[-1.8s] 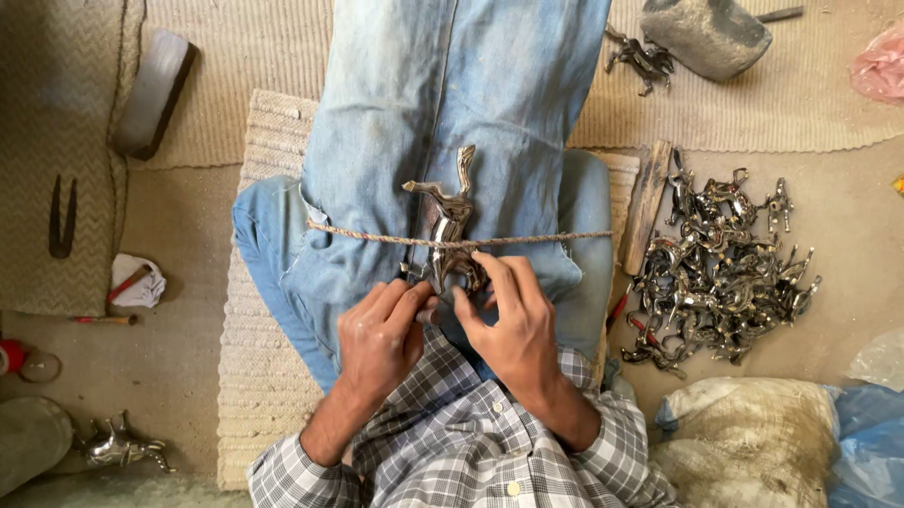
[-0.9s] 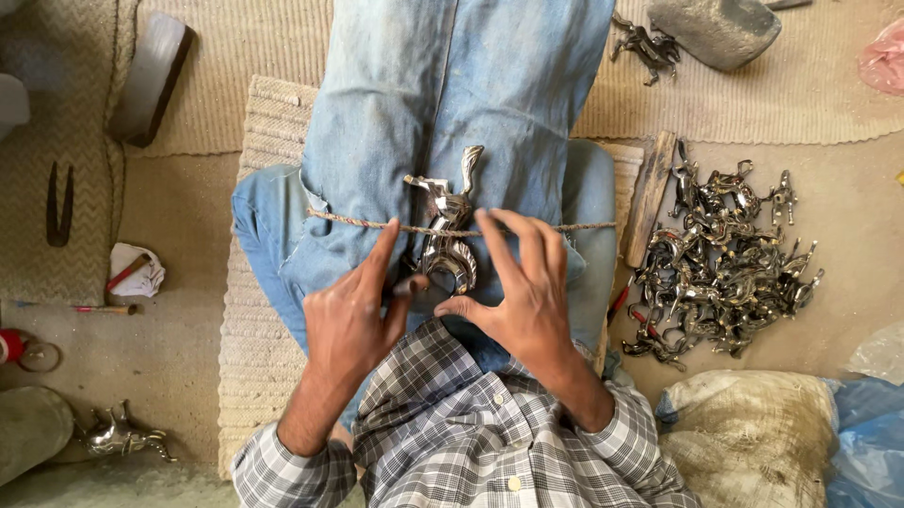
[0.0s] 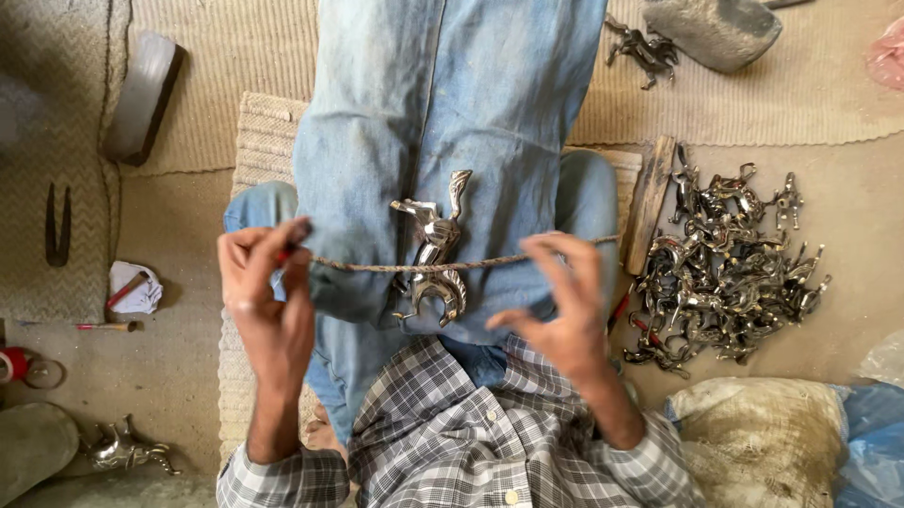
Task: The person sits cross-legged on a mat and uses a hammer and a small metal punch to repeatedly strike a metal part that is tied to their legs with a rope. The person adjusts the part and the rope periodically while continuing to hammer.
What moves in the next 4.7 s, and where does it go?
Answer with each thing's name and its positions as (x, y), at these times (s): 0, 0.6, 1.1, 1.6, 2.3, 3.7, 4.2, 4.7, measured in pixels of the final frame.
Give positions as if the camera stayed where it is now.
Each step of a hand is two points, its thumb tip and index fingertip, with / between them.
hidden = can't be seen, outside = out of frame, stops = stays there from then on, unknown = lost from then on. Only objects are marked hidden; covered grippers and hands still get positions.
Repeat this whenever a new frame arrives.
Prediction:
thin twisted rope: (452, 267) (475, 262) stops
metal punch with red band: (288, 248) (436, 210) (450, 197) (461, 199) (472, 201) (477, 219) (466, 212) (472, 223)
dark wooden mallet bar: hidden hidden (707, 236) (655, 180) (713, 140) (591, 220) (602, 207) (699, 189)
left hand: (298, 252)/(299, 224) (453, 219)/(449, 171) (461, 217)/(452, 155) (468, 215)/(472, 156) (472, 219)/(490, 168) (470, 232)/(494, 187) (468, 231)/(485, 179) (467, 240)/(494, 201)
right hand: (490, 318)/(526, 245) (586, 295)/(597, 263) (635, 312)/(658, 256) (624, 287)/(671, 184) (623, 246)/(682, 149) (635, 271)/(641, 191) (618, 262)/(647, 188) (648, 253)/(706, 181)

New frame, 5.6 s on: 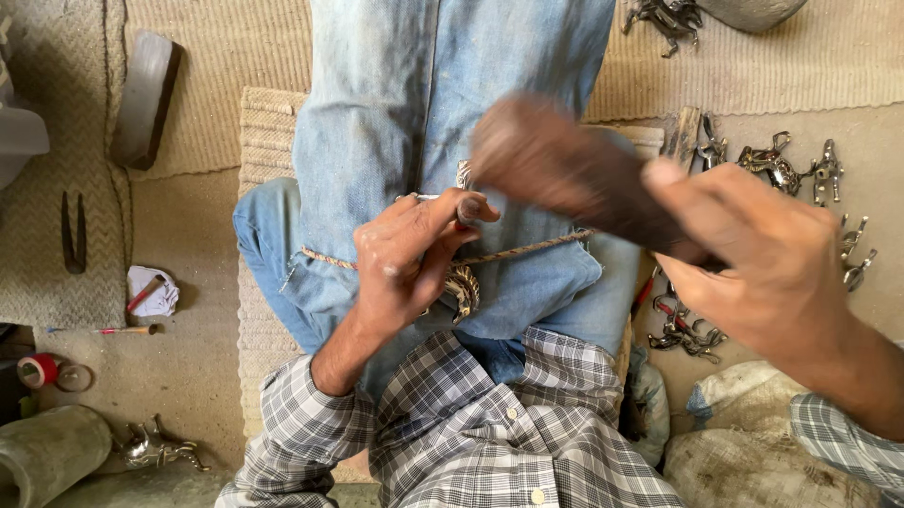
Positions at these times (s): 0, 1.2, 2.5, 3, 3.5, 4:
metal punch with red band: (463, 219) hidden (507, 229) (511, 235) (526, 249) (529, 257)
dark wooden mallet bar: (600, 183) (560, 205) (686, 262) (779, 299) (631, 267) (637, 279)
left hand: (466, 230)/(470, 197) (436, 233)/(401, 208) (493, 241)/(525, 205) (503, 251)/(536, 215) (505, 261)/(557, 225) (503, 269)/(568, 248)
right hand: (659, 231)/(634, 177) (669, 237)/(607, 179) (629, 354)/(685, 250) (649, 321)/(720, 307) (627, 314)/(683, 275) (612, 316)/(662, 286)

